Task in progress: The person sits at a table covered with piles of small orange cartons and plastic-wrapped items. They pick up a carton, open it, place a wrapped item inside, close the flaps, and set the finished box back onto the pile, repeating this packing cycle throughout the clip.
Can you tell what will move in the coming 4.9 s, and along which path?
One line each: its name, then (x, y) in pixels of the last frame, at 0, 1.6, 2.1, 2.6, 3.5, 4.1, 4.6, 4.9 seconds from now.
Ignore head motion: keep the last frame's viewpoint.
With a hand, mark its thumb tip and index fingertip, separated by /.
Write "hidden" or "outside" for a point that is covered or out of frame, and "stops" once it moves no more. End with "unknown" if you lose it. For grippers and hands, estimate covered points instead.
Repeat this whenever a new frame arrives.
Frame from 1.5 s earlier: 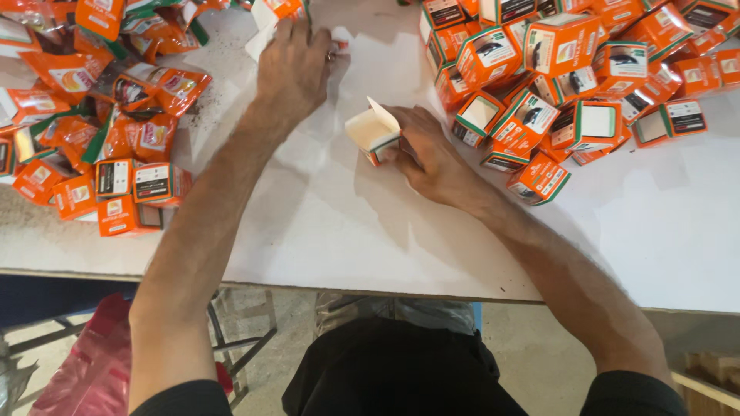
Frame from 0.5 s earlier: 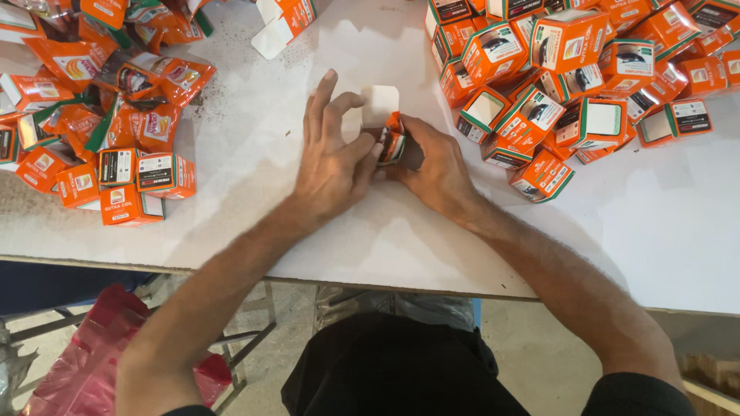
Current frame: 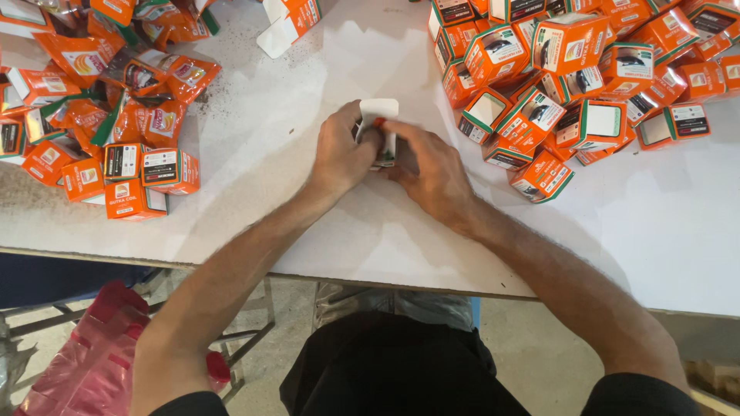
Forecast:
small orange carton: (379, 136) (454, 27) hidden hidden hidden hidden hidden hidden
small orange carton: (293, 18) (293, 18) (388, 100) (390, 122) (386, 129) (382, 133) (387, 140) (382, 144)
left hand: (372, 131)/(382, 118) (334, 90)/(319, 46) (356, 74)/(368, 56) unknown
right hand: (383, 174)/(393, 123) (429, 92)/(456, 36) (381, 127)/(396, 77) (390, 152)/(396, 103) (388, 171)/(399, 134) (390, 169)/(395, 131) (392, 166)/(402, 137) (392, 168)/(414, 129)

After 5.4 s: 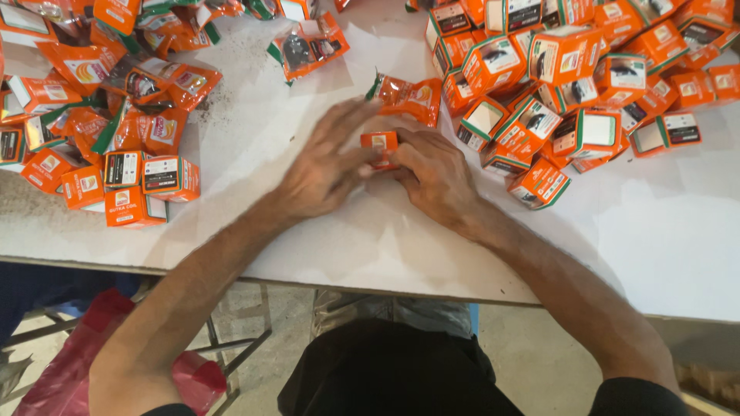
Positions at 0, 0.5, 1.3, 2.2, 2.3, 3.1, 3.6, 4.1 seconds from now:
orange plastic-wrapped item: (406, 99) (406, 99) (349, 100) (393, 147) (394, 148) hidden hidden hidden
small orange carton: (296, 8) (344, 75) (398, 151) (399, 151) (396, 150) stops
left hand: (364, 163)/(371, 145) (325, 17)/(328, 1) (349, 122)/(335, 105) (389, 144)/(391, 137) (391, 145)/(383, 141) (390, 137)/(393, 136) (389, 168)/(390, 150) (373, 188)/(394, 162)
right hand: (398, 167)/(397, 153) (389, 133)/(429, 63) (406, 173)/(411, 131) (393, 177)/(403, 131) (390, 178)/(399, 128) (406, 176)/(396, 151) (405, 176)/(418, 142) (400, 178)/(399, 152)

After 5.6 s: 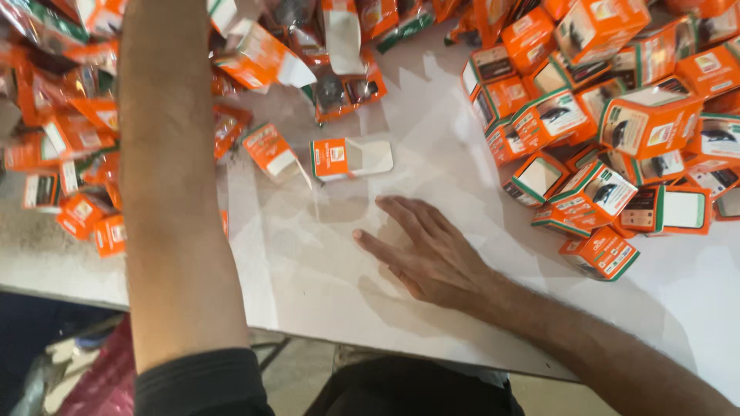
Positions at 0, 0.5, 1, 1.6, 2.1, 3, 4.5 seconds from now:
orange plastic-wrapped item: (348, 90) (348, 90) (348, 90) (391, 143) (445, 259) (423, 224) hidden
small orange carton: (346, 157) (346, 157) (437, 177) (426, 190) (417, 183) (416, 191) hidden
small orange carton: hidden (470, 180) (477, 151) stops
small orange carton: hidden (202, 93) (226, 194) (233, 194) stops
right hand: (389, 268)/(358, 232) (387, 250)/(383, 200) (417, 215)/(425, 163) (425, 226)/(438, 174) (424, 232)/(426, 190) (419, 233)/(443, 180) (514, 148)/(604, 91)

